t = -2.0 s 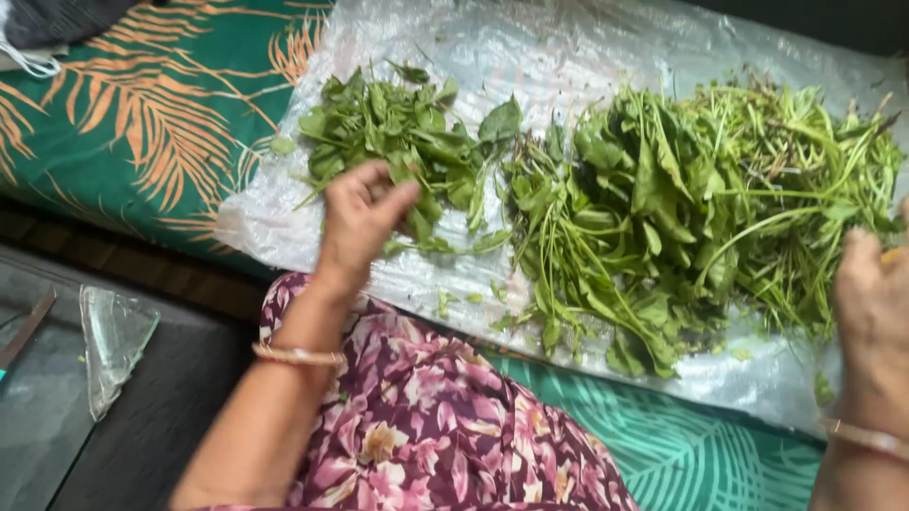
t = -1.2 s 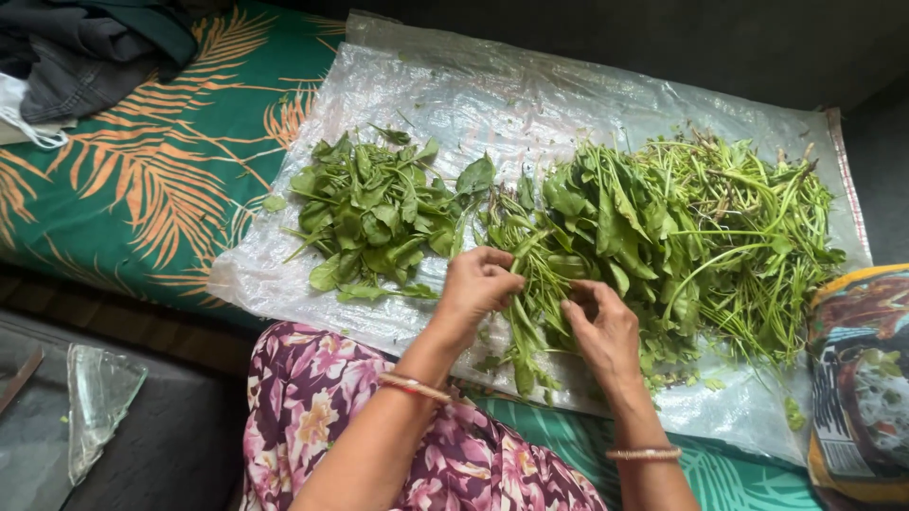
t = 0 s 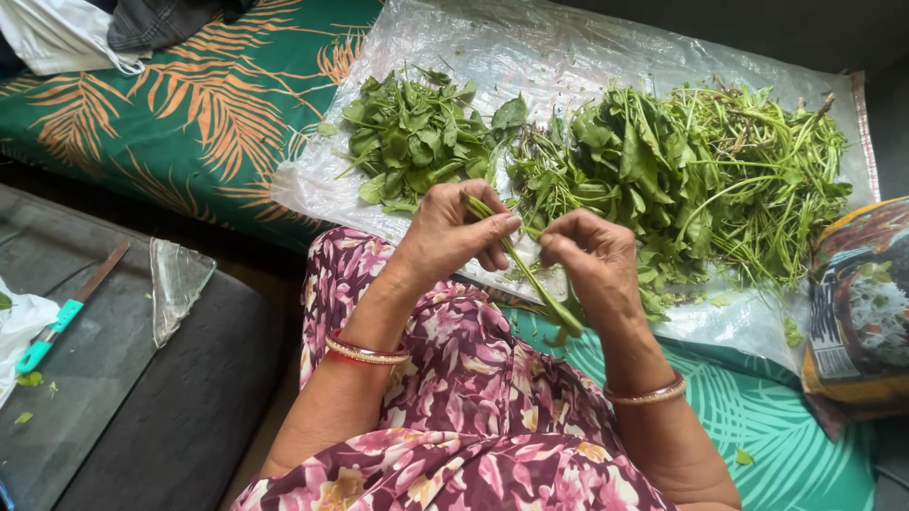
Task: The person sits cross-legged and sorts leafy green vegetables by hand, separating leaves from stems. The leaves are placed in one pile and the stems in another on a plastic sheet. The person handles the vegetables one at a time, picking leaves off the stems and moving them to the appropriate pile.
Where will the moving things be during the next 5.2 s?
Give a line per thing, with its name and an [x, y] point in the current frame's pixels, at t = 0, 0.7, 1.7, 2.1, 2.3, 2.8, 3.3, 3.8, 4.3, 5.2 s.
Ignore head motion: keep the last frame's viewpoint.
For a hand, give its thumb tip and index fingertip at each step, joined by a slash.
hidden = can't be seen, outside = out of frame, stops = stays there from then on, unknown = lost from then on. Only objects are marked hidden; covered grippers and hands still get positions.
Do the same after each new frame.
leafy stalk with dark root tip: [523, 267] [499, 240] [435, 210] [408, 198] [433, 204] hidden hidden hidden hidden hidden
left hand: [514, 220]/[510, 224] [509, 219]/[498, 222] [500, 237]/[509, 228] [413, 175]/[417, 179] [419, 186]/[435, 194] [503, 210]/[529, 236] [478, 208]/[509, 222] [506, 232]/[518, 227] [505, 225]/[509, 206] [514, 226]/[519, 239]
right hand: [549, 240]/[543, 239] [506, 271]/[519, 230] [473, 251]/[475, 242] [440, 77]/[452, 71] [444, 108]/[453, 95] [720, 168]/[707, 169] [597, 237]/[604, 236] [821, 100]/[813, 115] [620, 200]/[612, 203] [554, 279]/[536, 275]

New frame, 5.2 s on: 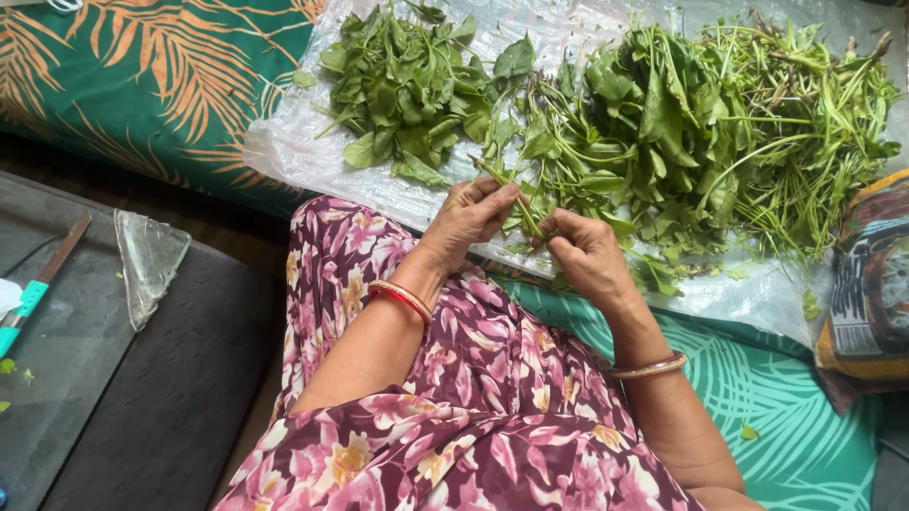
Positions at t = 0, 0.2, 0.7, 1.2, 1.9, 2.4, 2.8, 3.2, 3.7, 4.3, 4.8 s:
bunch of green stems: [520, 203] [515, 204] [438, 204] [427, 199] [449, 180] [512, 125] [419, 66] [432, 89] [451, 104] [344, 127] [446, 202]
leafy green sprig: hidden hidden hidden hidden [599, 109] [559, 160] [469, 99] [506, 130] [501, 156] hidden hidden
left hand: [514, 186]/[518, 200] [509, 194]/[513, 206] [432, 166]/[439, 185] [410, 159]/[430, 182] [472, 173]/[478, 191] [538, 127]/[537, 118] [467, 58]/[479, 69] [470, 85]/[484, 98] [485, 115]/[494, 132] [358, 102]/[377, 117] [466, 166]/[457, 189]
right hand: [554, 242]/[535, 238] [553, 238]/[534, 235] [594, 199]/[589, 182] [460, 30]/outside [614, 105]/[609, 93] [568, 150]/[554, 149] [573, 179]/[584, 156] [586, 134]/[567, 98] [531, 180]/[504, 177] [526, 46]/[515, 39] [563, 241]/[565, 237]

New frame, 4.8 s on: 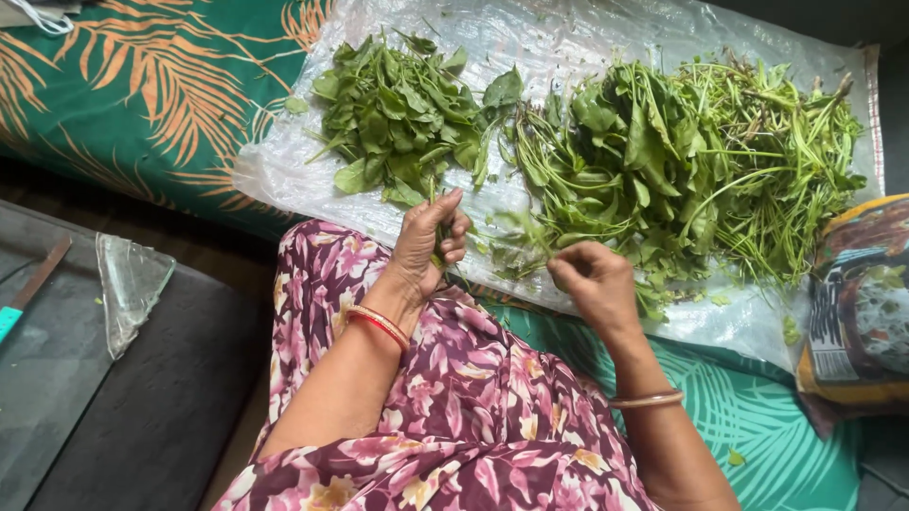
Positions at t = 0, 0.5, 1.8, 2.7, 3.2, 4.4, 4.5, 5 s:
bunch of green stems: [436, 227] [462, 219] [444, 237] [417, 229] [418, 231] [498, 179] [487, 175] [452, 166]
broad dark green leaf: [503, 89] [503, 89] [503, 89] outside hidden hidden hidden hidden
thin sprig with long leaves: hidden hidden hidden hidden hidden [565, 180] [545, 215] [521, 253]
left hand: [455, 192]/[447, 214] [496, 233]/[502, 229] [445, 196]/[465, 213] [409, 184]/[435, 200] [413, 185]/[437, 206] [552, 177]/[543, 181] [531, 175]/[530, 188] [478, 156]/[491, 171]
right hand: [553, 265]/[555, 260] [551, 240]/[553, 237] [515, 162]/[515, 168] outside [503, 215]/[497, 210] [597, 157]/[601, 144] [581, 174]/[592, 157] [570, 192]/[560, 191]

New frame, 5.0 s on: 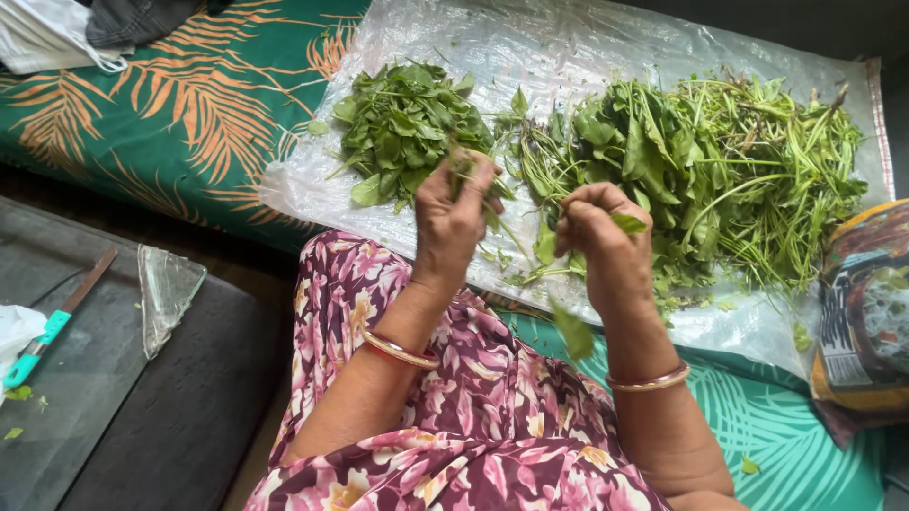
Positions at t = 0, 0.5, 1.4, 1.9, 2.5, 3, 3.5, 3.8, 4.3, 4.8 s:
bunch of green stems: [463, 173] [452, 168] [455, 212] [459, 211] [475, 223] [467, 163] [451, 181] [413, 165] [452, 175] [491, 194]
thin sprig with long leaves: [528, 255] [504, 234] hidden hidden hidden hidden hidden hidden hidden hidden
leafy stalk with brown root: hidden hidden hidden [656, 93] outside [712, 14] [510, 214] [506, 200] [502, 206] [524, 213]
left hand: [487, 164]/[500, 177] [475, 168]/[487, 181] [466, 204]/[474, 198] [475, 198]/[481, 205] [482, 214]/[494, 211] [517, 164]/[503, 160] [499, 175]/[491, 178] [460, 153]/[454, 161] [490, 181]/[481, 180] [503, 204]/[516, 179]
right hand: [576, 198]/[566, 198] [524, 250]/[511, 249] [512, 87]/[515, 88] [661, 95]/[659, 91] outside [737, 10]/[719, 17] [530, 195]/[518, 197] [544, 212]/[522, 215] [552, 213]/[539, 202] [554, 228]/[558, 216]

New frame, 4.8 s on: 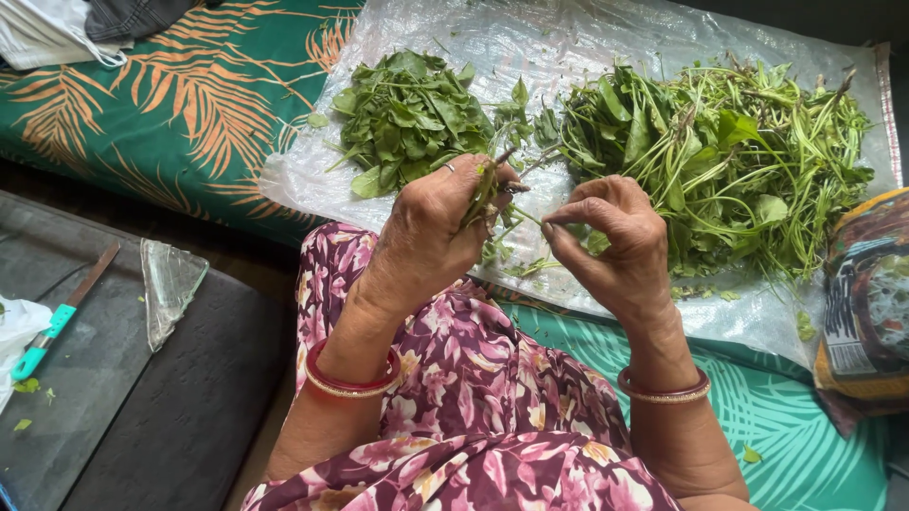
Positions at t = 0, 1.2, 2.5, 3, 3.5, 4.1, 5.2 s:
bunch of green stems: [483, 192] [411, 164] [467, 201] [416, 211] [452, 250] [452, 249] [468, 245]
leafy stalk with brown root: [518, 210] [497, 195] [508, 218] hidden hidden hidden hidden
left hand: [495, 202]/[508, 176] [463, 160]/[460, 161] [504, 193]/[502, 186] [410, 170]/[417, 178] [459, 217]/[468, 211] [464, 203]/[471, 209] [481, 196]/[482, 219]
right hand: [551, 226]/[554, 213] [547, 220]/[533, 234] [520, 258]/[507, 245] [576, 110]/[570, 137] [524, 124]/[515, 121] [607, 178]/[604, 165] [579, 194]/[569, 189]

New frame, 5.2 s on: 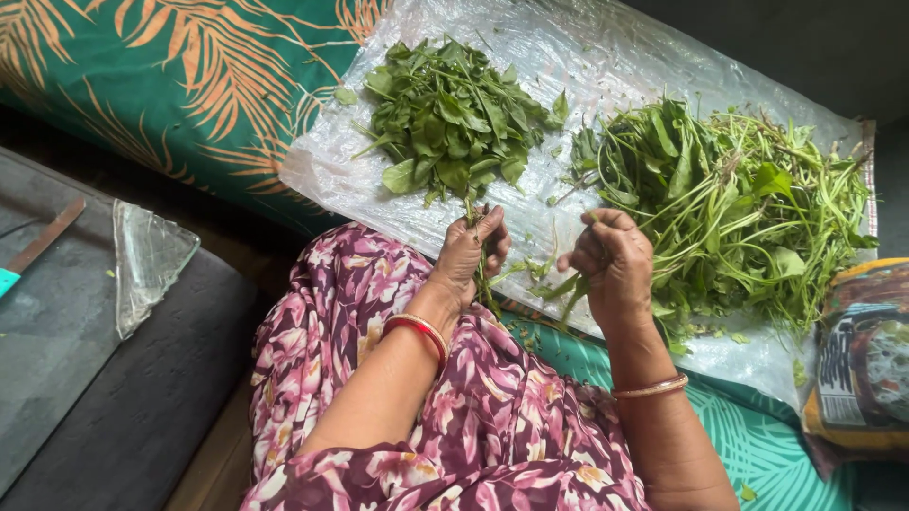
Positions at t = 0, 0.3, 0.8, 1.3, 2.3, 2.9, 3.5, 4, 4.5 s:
bunch of green stems: [479, 255] [477, 255] [472, 263] [469, 256] [815, 97] hidden hidden hidden hidden
thin stem with small leaves: hidden hidden [567, 294] [567, 294] [567, 294] [572, 288] [534, 241] [534, 256] [525, 246]
left hand: [500, 208]/[497, 231] [499, 209]/[497, 231] [487, 209]/[489, 232] [476, 201]/[479, 224] [485, 200]/[520, 208] [470, 192]/[507, 201] [527, 238]/[532, 226] [531, 256]/[535, 247] [518, 242]/[519, 239]
right hand: [600, 224]/[591, 218] [596, 236]/[587, 231] [611, 172]/[599, 171] [602, 171]/[634, 203] [815, 149]/[826, 151] [611, 290]/[615, 285] [554, 250]/[554, 250] [555, 266]/[542, 258] [559, 135]/[550, 129]

